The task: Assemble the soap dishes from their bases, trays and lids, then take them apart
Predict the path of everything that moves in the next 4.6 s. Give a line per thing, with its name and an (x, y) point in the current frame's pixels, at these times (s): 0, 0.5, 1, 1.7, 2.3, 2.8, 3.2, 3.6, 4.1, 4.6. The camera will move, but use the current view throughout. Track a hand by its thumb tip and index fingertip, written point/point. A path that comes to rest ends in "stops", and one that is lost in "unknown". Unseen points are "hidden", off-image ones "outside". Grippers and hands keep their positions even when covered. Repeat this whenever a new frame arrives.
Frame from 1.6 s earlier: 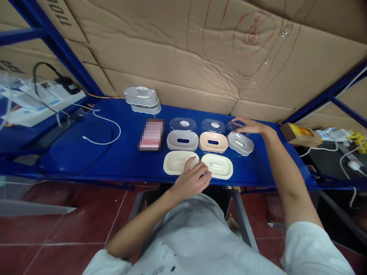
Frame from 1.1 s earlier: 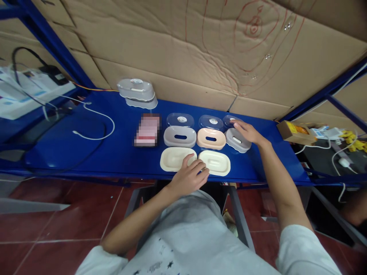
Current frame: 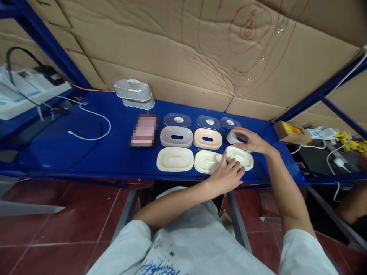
cream oval soap dish base: (175, 160) (175, 160) (175, 158) (169, 166) (164, 165) (169, 160) (169, 158) (168, 159) (168, 159) hidden
gray slotted soap tray: (177, 137) (177, 137) (177, 137) (177, 137) (170, 142) (167, 159) (167, 158) (167, 158) (165, 159) (172, 144)
clear oval lid with sticker: (177, 121) (177, 121) (177, 121) (177, 121) (177, 121) (177, 121) (176, 118) (170, 146) (165, 156) (172, 141)
left hand: (241, 180)/(244, 168) (200, 178)/(206, 172) (184, 170)/(187, 163) (157, 179)/(166, 173) (148, 161)/(160, 155) (159, 158)/(164, 153) (149, 155)/(164, 150) (148, 155)/(163, 149) (147, 155)/(164, 149) (151, 155)/(168, 149)
right hand: (233, 145)/(230, 132) (239, 157)/(233, 147) (225, 176)/(220, 164) (178, 181)/(167, 176) (176, 151)/(174, 147) (173, 138)/(166, 133) (176, 131)/(173, 112) (171, 158)/(167, 137) (170, 174)/(163, 146) (177, 161)/(169, 137)

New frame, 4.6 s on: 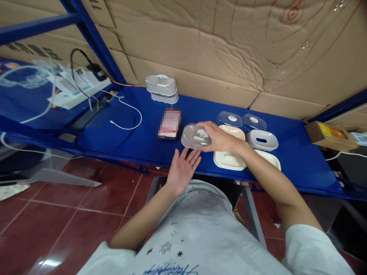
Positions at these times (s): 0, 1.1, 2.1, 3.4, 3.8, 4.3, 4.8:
cream oval soap dish base: (230, 159) (225, 159) (213, 149) (217, 154) (217, 154) (216, 154) hidden
gray slotted soap tray: (196, 137) (201, 112) stops
peach slotted soap tray: (233, 134) (233, 134) (213, 148) (215, 153) (216, 153) (215, 153) (226, 127)
clear oval lid with sticker: (196, 134) (201, 108) stops
clear oval lid with sticker: (230, 120) (230, 120) (230, 120) (216, 150) (217, 150) (217, 150) (227, 124)
left hand: (177, 146)/(191, 142) (200, 165)/(209, 163) (198, 144)/(207, 141) (199, 145)/(213, 144) (199, 145)/(212, 142) (200, 145)/(212, 143) (205, 150)/(206, 141)
right hand: (199, 154)/(193, 131) (216, 170)/(211, 161) (222, 139)/(214, 132) (214, 166)/(210, 142) (215, 167)/(212, 141) (215, 167)/(212, 142) (225, 136)/(224, 120)

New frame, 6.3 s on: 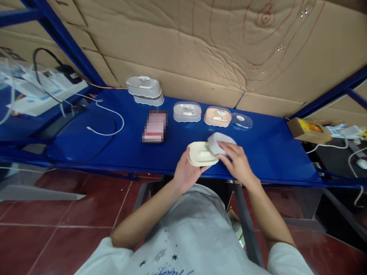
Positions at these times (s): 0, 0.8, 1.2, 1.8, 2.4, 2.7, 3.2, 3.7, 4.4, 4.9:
cream oval soap dish base: (202, 154) (203, 153) (208, 157) (205, 160) (205, 159) (207, 159) (213, 156) hidden hidden hidden
gray slotted soap tray: (187, 113) (187, 113) (187, 113) (187, 113) (187, 113) (187, 113) (187, 113) (187, 113) (188, 129) (188, 147)
gray slotted soap tray: (221, 144) (202, 152) (208, 157) (202, 160) (203, 159) (204, 159) (210, 156) (235, 129) stops
clear oval lid with sticker: (187, 109) (187, 109) (187, 109) (187, 109) (187, 109) (187, 109) (187, 109) (187, 109) (188, 126) (183, 116)
clear oval lid with sticker: (242, 121) (239, 128) (222, 151) (204, 157) (205, 156) (206, 157) (212, 153) (237, 126) stops
left hand: (190, 147)/(201, 143) (187, 145)/(201, 142) (193, 148)/(205, 145) (193, 147)/(207, 148) (193, 147)/(206, 147) (196, 148)/(206, 148) (198, 150)/(207, 147) (203, 156)/(208, 150) (190, 158)/(192, 146) (187, 162)/(192, 154)
right hand: (218, 156)/(217, 143) (236, 138)/(239, 126) (223, 164)/(220, 144) (209, 172)/(206, 154) (205, 175)/(206, 154) (207, 174)/(208, 153) (215, 169)/(214, 148) (228, 134)/(234, 114) (190, 133)/(186, 119) (186, 122)/(181, 116)

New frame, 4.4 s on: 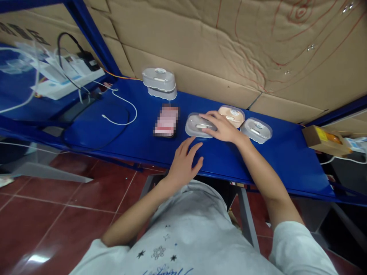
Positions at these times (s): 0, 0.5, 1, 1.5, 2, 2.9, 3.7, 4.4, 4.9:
cream oval soap dish base: hidden (199, 145) (202, 150) (199, 158) (194, 155) (192, 153) stops
gray slotted soap tray: (201, 127) (199, 144) (202, 149) (204, 143) (196, 131) stops
peach slotted soap tray: (232, 118) (232, 118) (232, 118) (232, 118) (232, 118) (234, 146) (227, 137) stops
gray slotted soap tray: (256, 131) (256, 131) (256, 131) (256, 131) (256, 131) (256, 131) (256, 131) (256, 131) (260, 146)
clear oval lid with sticker: (201, 123) (196, 112) stops
clear oval lid with sticker: (232, 114) (232, 114) (232, 114) (232, 114) (232, 114) (234, 139) (228, 129) (225, 118) (225, 118)
clear oval lid with sticker: (257, 128) (257, 128) (257, 128) (257, 128) (257, 128) (257, 128) (257, 128) (257, 128) (260, 141)
left hand: (201, 157)/(203, 145) (196, 160)/(202, 152) (199, 160)/(194, 145) (197, 166)/(188, 142) (187, 167)/(187, 161) (224, 166)/(230, 156) (223, 175)/(228, 173) (218, 173)/(222, 172) (227, 176)/(235, 171)
right hand: (203, 131)/(199, 116) (199, 120)/(193, 112) (201, 165)/(196, 142) (207, 149)/(198, 140) (214, 128)/(213, 112) (233, 150)/(227, 133) (225, 142)/(222, 118) (235, 123)/(231, 110) (254, 152)/(253, 131)

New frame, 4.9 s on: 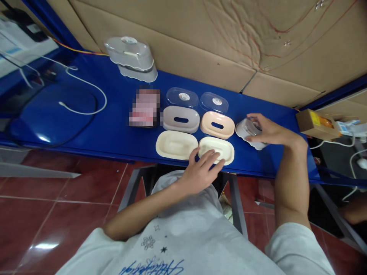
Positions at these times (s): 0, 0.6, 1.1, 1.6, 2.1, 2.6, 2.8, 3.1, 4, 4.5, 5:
gray slotted soap tray: (251, 134) (256, 152) (250, 133) (250, 133) (248, 132) (248, 127) stops
clear oval lid with sticker: (252, 128) (257, 145) (253, 127) (249, 102) (244, 110) stops
left hand: (216, 168)/(224, 162) (240, 171)/(249, 163) (237, 171)/(243, 167) (231, 170)/(232, 165) (217, 168)/(223, 159) (205, 166)/(206, 148) (199, 164)/(198, 143) (199, 162)/(199, 143) (157, 126)/(153, 105) (163, 148)/(162, 133) (170, 159)/(174, 144)
right hand: (245, 140)/(245, 117) (252, 158)/(244, 134) (249, 144)/(245, 116) (241, 115)/(243, 90) (244, 132)/(242, 116) (244, 138)/(242, 123) (241, 154)/(241, 138) (240, 153)/(236, 146) (207, 149)/(203, 145) (212, 149)/(208, 143) (209, 149)/(207, 148)

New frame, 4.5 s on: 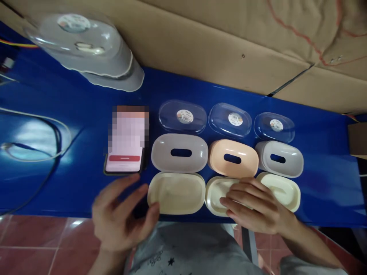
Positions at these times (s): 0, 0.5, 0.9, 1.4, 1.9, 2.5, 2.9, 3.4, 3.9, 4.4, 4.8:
cream oval soap dish base: (177, 193) (177, 193) (169, 210) (156, 214) (166, 208) (177, 200) (181, 197) (182, 186) (176, 190) (180, 166) (176, 122)
gray slotted soap tray: (180, 153) (180, 153) (180, 153) (180, 153) (174, 170) (174, 202) (179, 198) (180, 188) (175, 194) (178, 168) (175, 122)
clear oval lid with sticker: (182, 117) (182, 117) (182, 117) (182, 117) (182, 117) (182, 117) (182, 117) (190, 174) (177, 196) (180, 165) (175, 118)
left hand: (158, 204)/(154, 192) (169, 208)/(173, 193) (166, 234)/(148, 209) (120, 211)/(151, 184) (126, 199)/(151, 180) (142, 194)/(170, 173) (138, 186)/(172, 169) (142, 176)/(175, 162) (138, 179)/(173, 163) (138, 179)/(173, 159) (153, 182)/(180, 160)
right hand: (227, 209)/(222, 202) (222, 209)/(219, 207) (184, 233)/(174, 224) (169, 243)/(165, 211) (188, 202)/(173, 191) (189, 241)/(177, 228) (189, 139)/(179, 104) (205, 202)/(194, 155) (194, 215)/(181, 181) (198, 181)/(185, 150) (186, 139)/(176, 104)

